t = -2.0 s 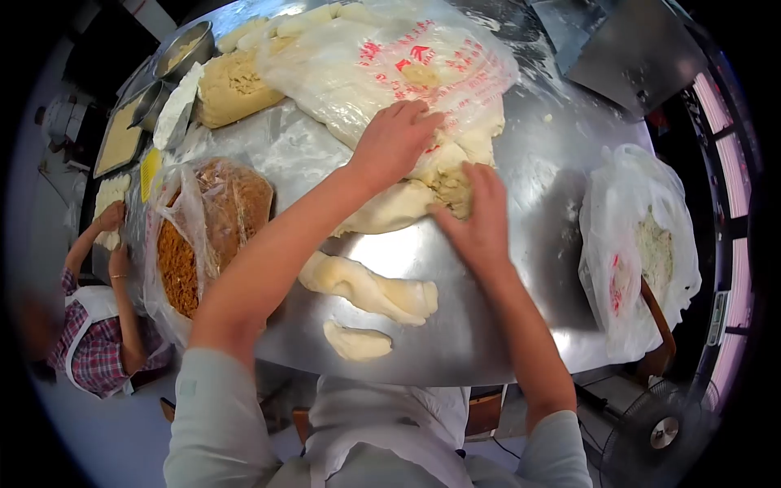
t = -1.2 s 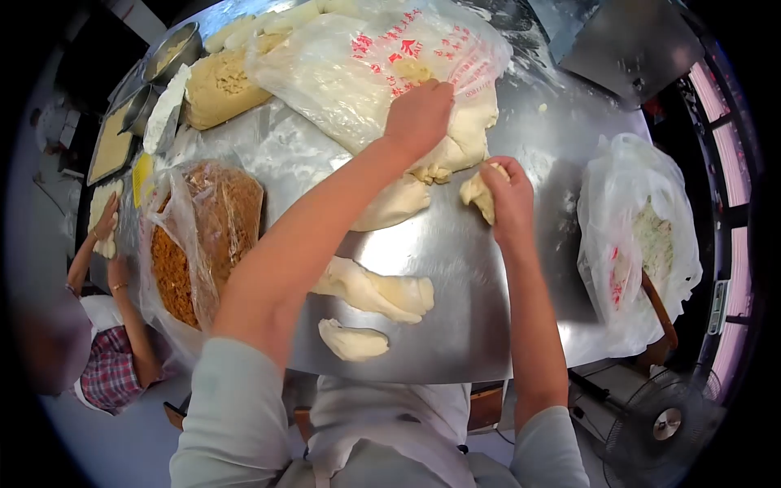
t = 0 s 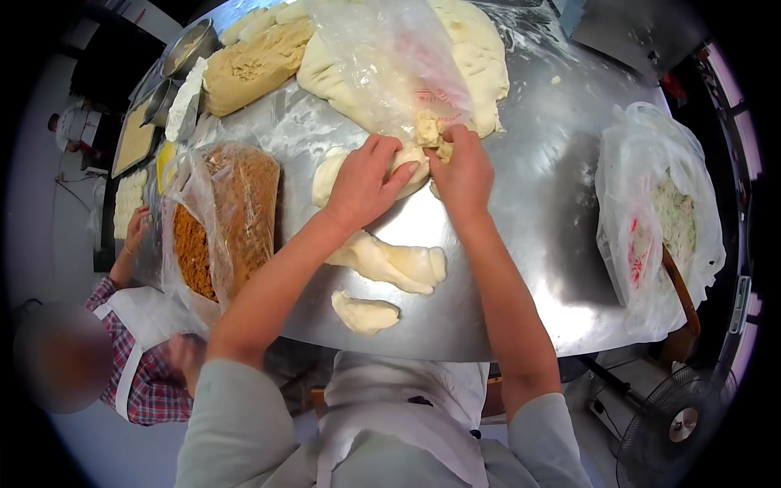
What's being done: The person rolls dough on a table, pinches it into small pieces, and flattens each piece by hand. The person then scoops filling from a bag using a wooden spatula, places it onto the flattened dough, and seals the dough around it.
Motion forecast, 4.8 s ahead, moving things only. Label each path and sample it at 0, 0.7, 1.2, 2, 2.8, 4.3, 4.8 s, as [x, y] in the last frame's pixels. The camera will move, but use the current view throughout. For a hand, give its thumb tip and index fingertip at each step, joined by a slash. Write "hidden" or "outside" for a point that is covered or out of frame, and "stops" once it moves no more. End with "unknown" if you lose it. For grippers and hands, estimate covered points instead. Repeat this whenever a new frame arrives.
clear plastic bag with red print: [397, 67] [378, 75] [387, 47] [398, 57] [410, 62] stops
crumbly yellow dough lump: [442, 156] [454, 169] [439, 160] [490, 57] [516, 87] [520, 96] [520, 96]
small yellow paste patch: [427, 128] [424, 142] [429, 111] [436, 67] [443, 69] [243, 66] hidden
left hand: [409, 167]/[398, 150] [396, 146]/[396, 122] [464, 84]/[486, 77] [488, 127]/[503, 106] [430, 92]/[425, 53] [425, 115]/[399, 76] [421, 111]/[415, 81]
right hand: [429, 152]/[449, 139] [448, 164]/[456, 147] [436, 164]/[437, 142] [485, 36]/[490, 30] [511, 87]/[524, 71] [242, 60]/[229, 47] [386, 182]/[378, 168]

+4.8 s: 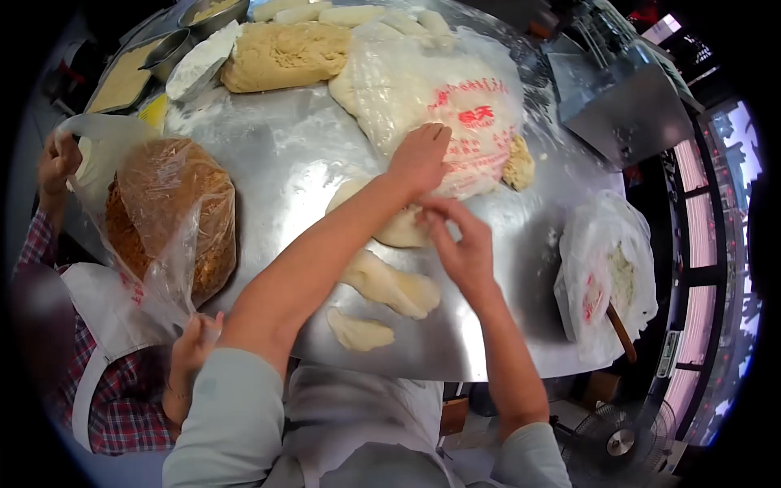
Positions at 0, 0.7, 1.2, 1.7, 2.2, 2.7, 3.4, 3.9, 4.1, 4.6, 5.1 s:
crumbly yellow dough lump: [517, 163] [517, 163] [517, 160] [514, 174] [494, 178] [500, 190] stops
short dough piece: [360, 332] [360, 332] [360, 332] [360, 332] [360, 332] [360, 332] [362, 331] [442, 334] [470, 315] [465, 275] [481, 303]
left hand: [450, 159]/[452, 133] [432, 284]/[445, 260] [455, 190]/[472, 180] [458, 209]/[473, 196] [456, 209]/[473, 191] [481, 211]/[499, 188] [366, 361]/[364, 326] [436, 360]/[446, 342] [462, 340]/[479, 319] [505, 300]/[497, 286] [495, 364]/[512, 335]
right hand: [430, 216]/[426, 203] [472, 293]/[469, 283] [510, 176]/[530, 176] [530, 195]/[533, 191] [475, 193]/[483, 197] [499, 216]/[516, 201] [465, 273]/[477, 257] [486, 342]/[492, 329] [522, 341]/[524, 331] [514, 340]/[517, 335] [520, 347]/[524, 344]

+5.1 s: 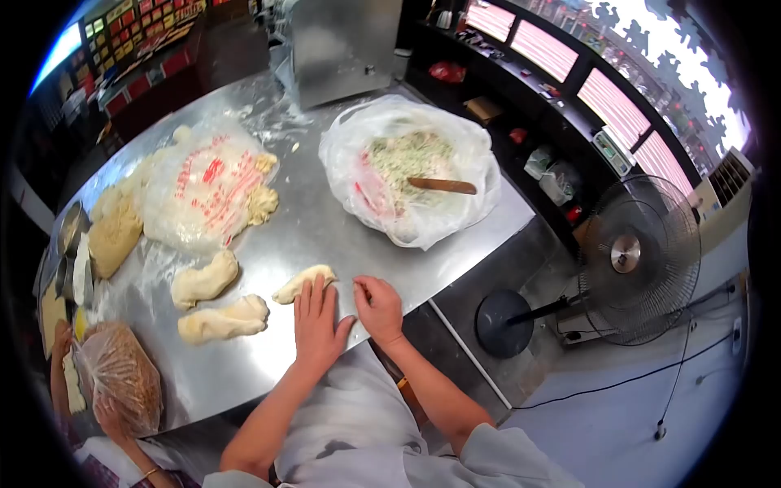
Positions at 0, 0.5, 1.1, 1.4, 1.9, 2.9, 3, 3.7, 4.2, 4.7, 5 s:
short dough piece: [304, 283] [328, 285] [322, 333] [310, 329] [302, 327] [262, 333] [268, 331] [297, 336] [295, 327] [319, 365] [296, 348]
small dough piece: hidden hidden hidden hidden hidden hidden hidden hidden hidden [323, 264] [341, 240]
left hand: [349, 317]/[330, 283] [337, 279]/[323, 259] [335, 359]/[313, 323] [329, 348]/[304, 298] [324, 339]/[323, 336] [256, 320]/[252, 296] [257, 315]/[256, 290] [315, 349]/[314, 341] [313, 344]/[312, 347] [341, 358]/[338, 341] [288, 331]/[300, 317]
right hand: [358, 287]/[359, 281] [366, 283]/[368, 276] [331, 344]/[328, 327] [309, 331]/[312, 310] [296, 346]/[296, 320] [288, 263]/[300, 234] [272, 326]/[275, 296] [294, 350]/[297, 323] [287, 338]/[295, 320] [310, 267]/[323, 260] [333, 241]/[344, 236]

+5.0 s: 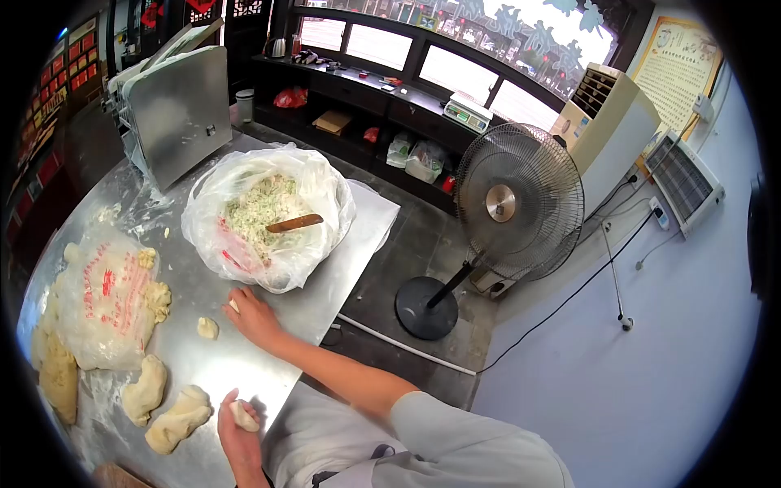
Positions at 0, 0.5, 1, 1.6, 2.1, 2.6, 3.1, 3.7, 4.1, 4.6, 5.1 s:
short dough piece: [244, 416] [237, 401] [219, 377] [236, 387] [248, 392] [236, 429] [235, 407] [263, 333] [270, 337] [270, 339] [204, 294]
tiny dough scrap: hidden hidden hidden hidden hidden [247, 320] [241, 350] stops
left hand: [227, 404]/[231, 387] [221, 397]/[217, 376] [206, 380]/[233, 364] [230, 385]/[236, 371] [233, 381]/[250, 375] [211, 419]/[230, 420] [217, 409]/[215, 395] [217, 408]/[232, 393] [226, 411]/[232, 398] stops
right hand: [227, 309]/[233, 301] [217, 326]/[221, 311] [223, 382]/[213, 364] [245, 397]/[225, 373] [248, 398]/[245, 384] [245, 326]/[245, 320] [246, 354]/[227, 344] [246, 349]/[241, 332] [234, 318]/[233, 290] [256, 338]/[256, 329] [190, 298]/[192, 285]

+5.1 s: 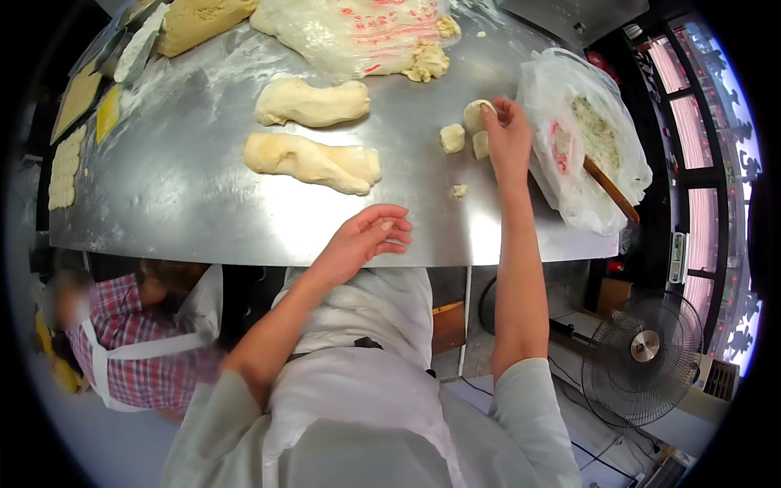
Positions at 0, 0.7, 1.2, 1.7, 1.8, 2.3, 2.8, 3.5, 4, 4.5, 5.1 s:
long dough log: [311, 162] [311, 162] [310, 163] [306, 138] [312, 127] [317, 185] [316, 162] [309, 182] [305, 156] [316, 175] [319, 180]
small dough piece: [481, 145] [471, 120] [446, 137] stops
left hand: [390, 225]/[405, 215] [370, 227]/[382, 214] [311, 159]/[315, 138] [332, 161]/[328, 130] [338, 145]/[329, 118] [305, 155]/[302, 131] [299, 187]/[286, 164] [386, 219]/[396, 168] [388, 157]/[373, 145] [409, 203]/[406, 167] [398, 233]/[409, 194]
right hand: [487, 109]/[497, 103] [453, 117]/[478, 101] [367, 159]/[380, 123] [353, 155]/[347, 129] [358, 135]/[355, 111] [331, 160]/[334, 135] [321, 183]/[331, 163] [390, 220]/[408, 175] [411, 230]/[428, 205] [414, 229]/[425, 208] [444, 212]/[446, 196]

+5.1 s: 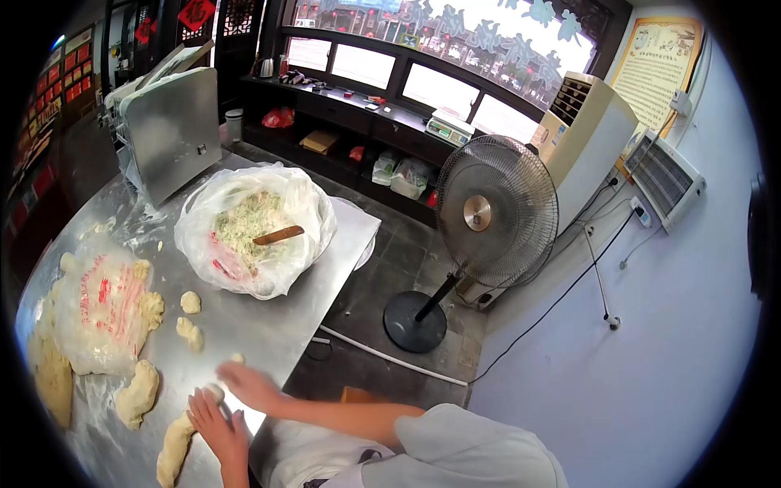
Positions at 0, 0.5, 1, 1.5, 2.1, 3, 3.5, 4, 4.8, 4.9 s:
long dough log: [184, 429] [181, 443] [186, 441] [199, 440] [190, 433] [186, 423] [191, 439] [188, 457] [192, 457] [189, 467]
left hand: [229, 414]/[204, 392] [215, 427]/[188, 412] [217, 433]/[193, 419] [205, 463]/[176, 456] [169, 465]/[161, 461] [165, 474]/[150, 462] [168, 443]/[154, 427] [209, 435]/[194, 418] [232, 434]/[192, 411] [227, 420]/[195, 395]
right hand: [222, 381]/[218, 372] [215, 425]/[202, 412] [211, 414]/[194, 400] [217, 453]/[192, 427] [210, 440]/[195, 423] [185, 452]/[175, 434] [180, 417]/[178, 406] [225, 434]/[216, 415] [219, 419]/[215, 402] [207, 416]/[203, 400]

